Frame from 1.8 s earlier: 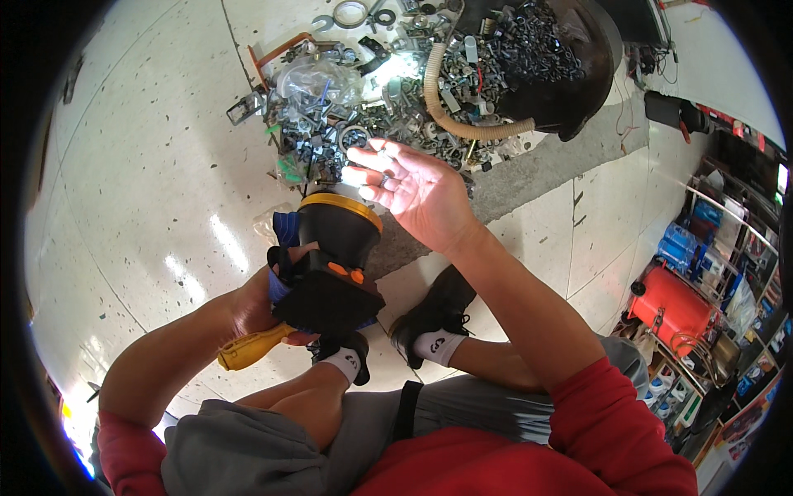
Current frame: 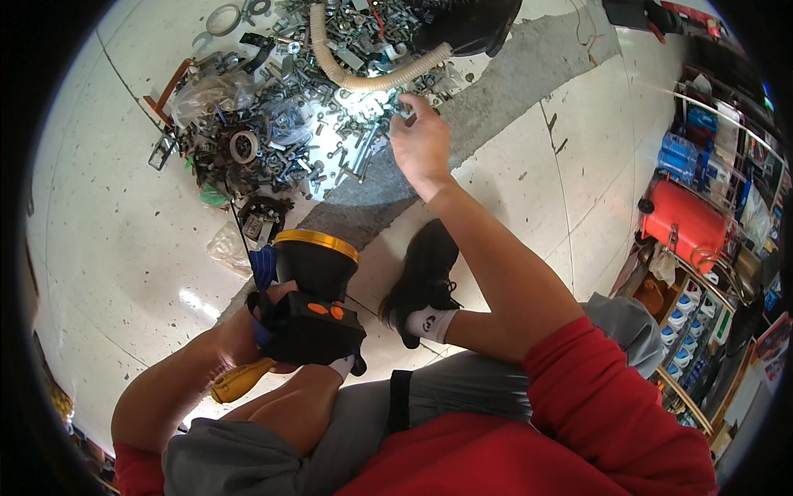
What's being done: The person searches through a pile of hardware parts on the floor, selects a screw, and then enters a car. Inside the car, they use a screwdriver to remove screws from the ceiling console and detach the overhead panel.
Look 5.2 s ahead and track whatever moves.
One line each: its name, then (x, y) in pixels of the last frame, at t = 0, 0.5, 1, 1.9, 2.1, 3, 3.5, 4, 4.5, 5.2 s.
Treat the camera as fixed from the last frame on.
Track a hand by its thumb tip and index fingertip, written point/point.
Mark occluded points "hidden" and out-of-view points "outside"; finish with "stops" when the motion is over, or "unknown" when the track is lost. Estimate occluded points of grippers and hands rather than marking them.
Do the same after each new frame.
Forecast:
black and yellow headlamp: (310, 300) (308, 301) (308, 298) (306, 305) (309, 307) (251, 284) (245, 285) (256, 298) (255, 293) (265, 296)
yellow-handled screwdriver: (240, 381) (240, 380) (240, 380) (240, 386) (238, 388) (223, 392) (226, 387) (232, 393) (229, 387) (239, 390)
clear plastic bag: (213, 97) (213, 97) (213, 97) (213, 97) (213, 97) (213, 97) (213, 97) (184, 86) (196, 65) (196, 65)
left hand: (293, 288)/(329, 302) (288, 275)/(331, 306) (286, 273)/(332, 307) (286, 283)/(328, 309) (288, 286)/(330, 309) (206, 275)/(279, 296) (205, 278)/(271, 286) (220, 290)/(289, 294) (227, 278)/(284, 303) (235, 281)/(292, 303)
right hand: (397, 117)/(401, 100) (359, 147)/(358, 120) (388, 113)/(387, 102) (348, 152)/(341, 134) (290, 144)/(300, 136) (301, 112)/(301, 97) (292, 128)/(295, 99) (199, 70)/(207, 54) (268, 163)/(261, 163) (290, 112)/(279, 86)

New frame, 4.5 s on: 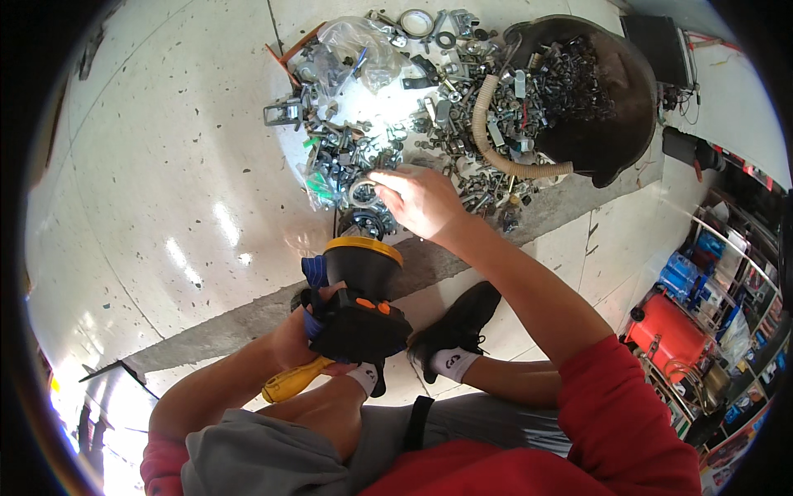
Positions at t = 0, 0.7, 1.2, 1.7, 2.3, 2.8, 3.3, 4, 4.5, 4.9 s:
black and yellow headlamp: (357, 300) (359, 305) (355, 294) (348, 288) (346, 284) (341, 271) (330, 266) (362, 300) (369, 291) (394, 283)
yellow-handled screwdriver: (292, 381) (296, 384) (293, 380) (286, 376) (284, 373) (289, 374) (316, 379) (298, 387) (302, 378) (298, 380)
clear plastic bag: (358, 52) (358, 52) (350, 44) (408, 43) (412, 50) (382, 97) (374, 86) (337, 100) stops
left hand: (332, 276)/(381, 318) (334, 281)/(382, 319) (327, 273)/(386, 304) (320, 268)/(374, 297) (310, 268)/(371, 307) (303, 283)/(360, 270) (291, 263)/(364, 290) (337, 322)/(375, 298) (368, 346)/(384, 287) (383, 365)/(407, 275)
right hand: (389, 184)/(380, 180) (421, 148)/(422, 119) (367, 65)/(387, 48) (403, 68)/(417, 54) (408, 75)/(430, 65) (420, 160)/(415, 149) (411, 114)/(401, 96) (394, 76)/(394, 65) (421, 96)/(429, 95) (456, 131)/(474, 98)

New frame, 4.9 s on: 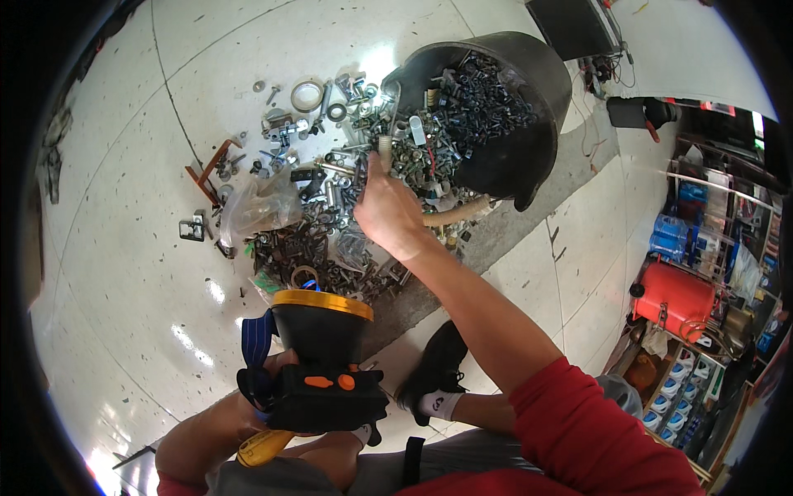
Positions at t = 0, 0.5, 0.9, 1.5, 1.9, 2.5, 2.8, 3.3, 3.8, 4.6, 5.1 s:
black and yellow headlamp: (322, 365) (332, 373) (346, 379) (353, 385) (355, 388) (359, 390) (360, 390) (361, 391) (361, 392) (342, 372) (344, 379)
yellow-handled screwdriver: (264, 446) (279, 455) (285, 455) (287, 460) (288, 459) (289, 459) (289, 459) (289, 460) (290, 463) (286, 450) (285, 454)
small metal screw: hidden hidden hidden hidden hidden hidden hidden (378, 201) (373, 231) (354, 241) (364, 231)
left hand: (324, 430)/(337, 354) (343, 445)/(348, 375) (339, 428)/(340, 369) (343, 416)/(363, 386) (345, 422)/(370, 385) (346, 415)/(378, 385) (341, 400)/(379, 382) (348, 413)/(381, 389) (346, 397)/(382, 387) (318, 362)/(361, 369) (328, 377)/(366, 368)
right hand: (371, 198)/(383, 157) (402, 191)/(392, 159) (399, 224)/(394, 185) (401, 231)/(388, 200) (409, 249)/(413, 206) (388, 215)/(383, 192) (376, 206)/(382, 193) (374, 206)/(380, 202) (377, 218)/(374, 226) (356, 249)/(338, 225) (370, 216)/(351, 224)

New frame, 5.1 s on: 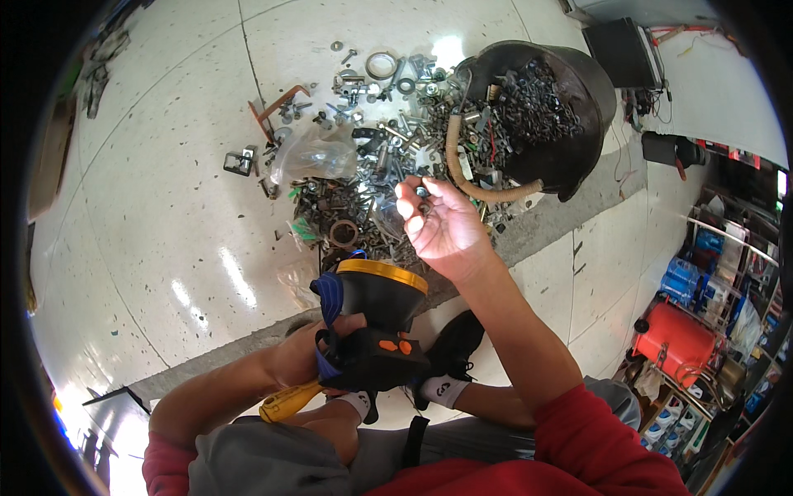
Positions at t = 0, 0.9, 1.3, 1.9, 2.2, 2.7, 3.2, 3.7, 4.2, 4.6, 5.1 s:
black and yellow headlamp: (374, 330) (367, 322) (353, 324) (381, 369) (407, 358) (404, 360) (401, 358) (389, 363) (398, 357) stops
yellow-handled screwdriver: (290, 402) (289, 386) (286, 386) (265, 417) (295, 412) (299, 418) (299, 412) (293, 417) (295, 410) (292, 405) (303, 408)
beige ribbed bucket handle: (468, 188) (468, 188) (468, 188) (468, 188) (468, 188) (494, 150) (470, 192) (464, 188) (452, 189) (446, 196) (545, 110)
small metal screw: (421, 191) (388, 201) (366, 215) hidden hidden hidden hidden hidden hidden hidden hidden
left hand: (363, 320)/(396, 325) (353, 318)/(369, 322) (344, 321)/(361, 320) (365, 360)/(392, 371) (391, 373)/(412, 358) (400, 357)/(412, 368) (406, 381)/(411, 367) (385, 350)/(398, 363) (394, 369)/(408, 357) (389, 356)/(406, 348) (402, 373)/(412, 356)
right hand: (429, 179)/(410, 182) (400, 197)/(372, 181) (350, 227)/(338, 200) (379, 223)/(367, 186) (464, 210)/(459, 204) (515, 196)/(516, 175) (569, 189)/(569, 164) (478, 198)/(471, 184) (473, 161)/(474, 139) (469, 198)/(454, 163) (571, 128)/(551, 111)

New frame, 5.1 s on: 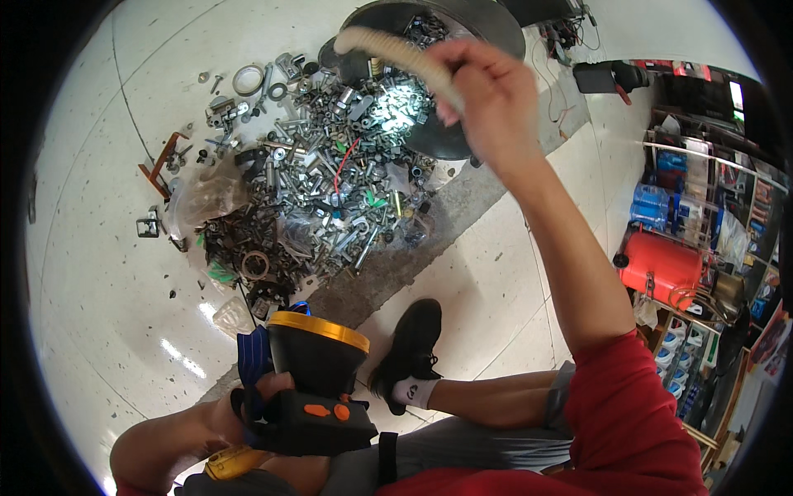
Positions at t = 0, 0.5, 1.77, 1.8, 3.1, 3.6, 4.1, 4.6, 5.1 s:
black and yellow headlamp: (312, 387) (315, 384) (315, 373) (314, 373) (315, 371) (315, 376) (312, 382) stops
yellow-handled screwdriver: (234, 461) (239, 459) (236, 446) (235, 446) (242, 444) (245, 448) (244, 454) stops
beige ribbed bucket handle: (421, 64) (445, 10) (459, 18) stops
left hand: (309, 415)/(337, 383) (298, 365)/(348, 381) (304, 433)/(329, 376) (304, 431)/(328, 375) (304, 369)/(331, 366) (305, 375)/(335, 374) (310, 389)/(331, 378) (313, 379)/(335, 381) (305, 381)/(333, 383)
right hand: (451, 74)/(418, 63) (452, 61)/(442, 50) (321, 210)/(312, 194) (324, 213)/(309, 198) (346, 225)/(324, 205) (381, 224)/(361, 204) (419, 200)/(406, 168) (433, 178)/(418, 155) (453, 165)/(435, 151)

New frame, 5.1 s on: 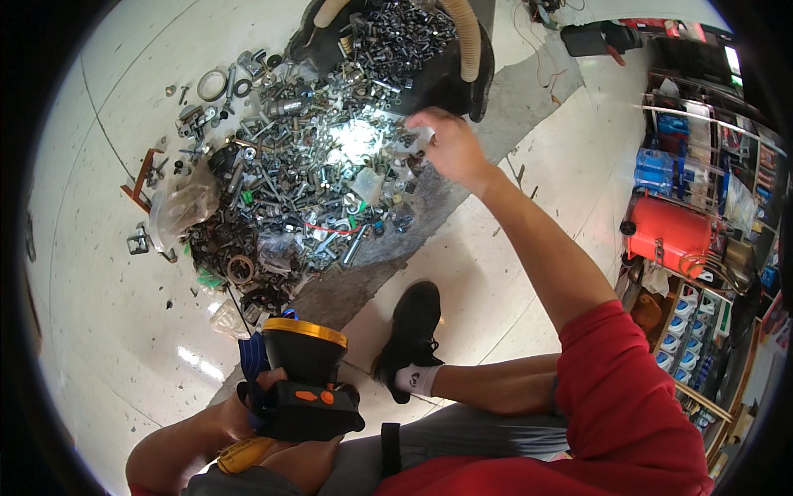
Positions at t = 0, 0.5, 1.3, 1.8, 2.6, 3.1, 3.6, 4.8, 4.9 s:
black and yellow headlamp: (302, 382) (303, 388) (304, 377) (296, 370) (295, 366) (278, 361) (274, 369) (274, 359) (273, 361)
yellow-handled screwdriver: (244, 455) (247, 462) (241, 449) (234, 442) (231, 438) (219, 440) (220, 451) (230, 446) (230, 448)
small metal screw: hidden hidden hidden hidden hidden (312, 139) (274, 192) (277, 221) (281, 219)
left hand: (287, 381)/(325, 379) (300, 406)/(325, 383) (288, 379)/(321, 370) (277, 367)/(316, 363) (288, 392)/(317, 363) (256, 353)/(306, 359) (260, 383)/(302, 357) (250, 345)/(306, 352) (248, 349)/(303, 354)
right hand: (435, 140)/(414, 128) (383, 167)/(363, 147) (299, 170)/(268, 148) (371, 119)/(355, 101) (336, 106)/(343, 109) (316, 147)/(315, 146) (290, 173)/(286, 187) (276, 197)/(256, 203) (277, 198)/(262, 199)

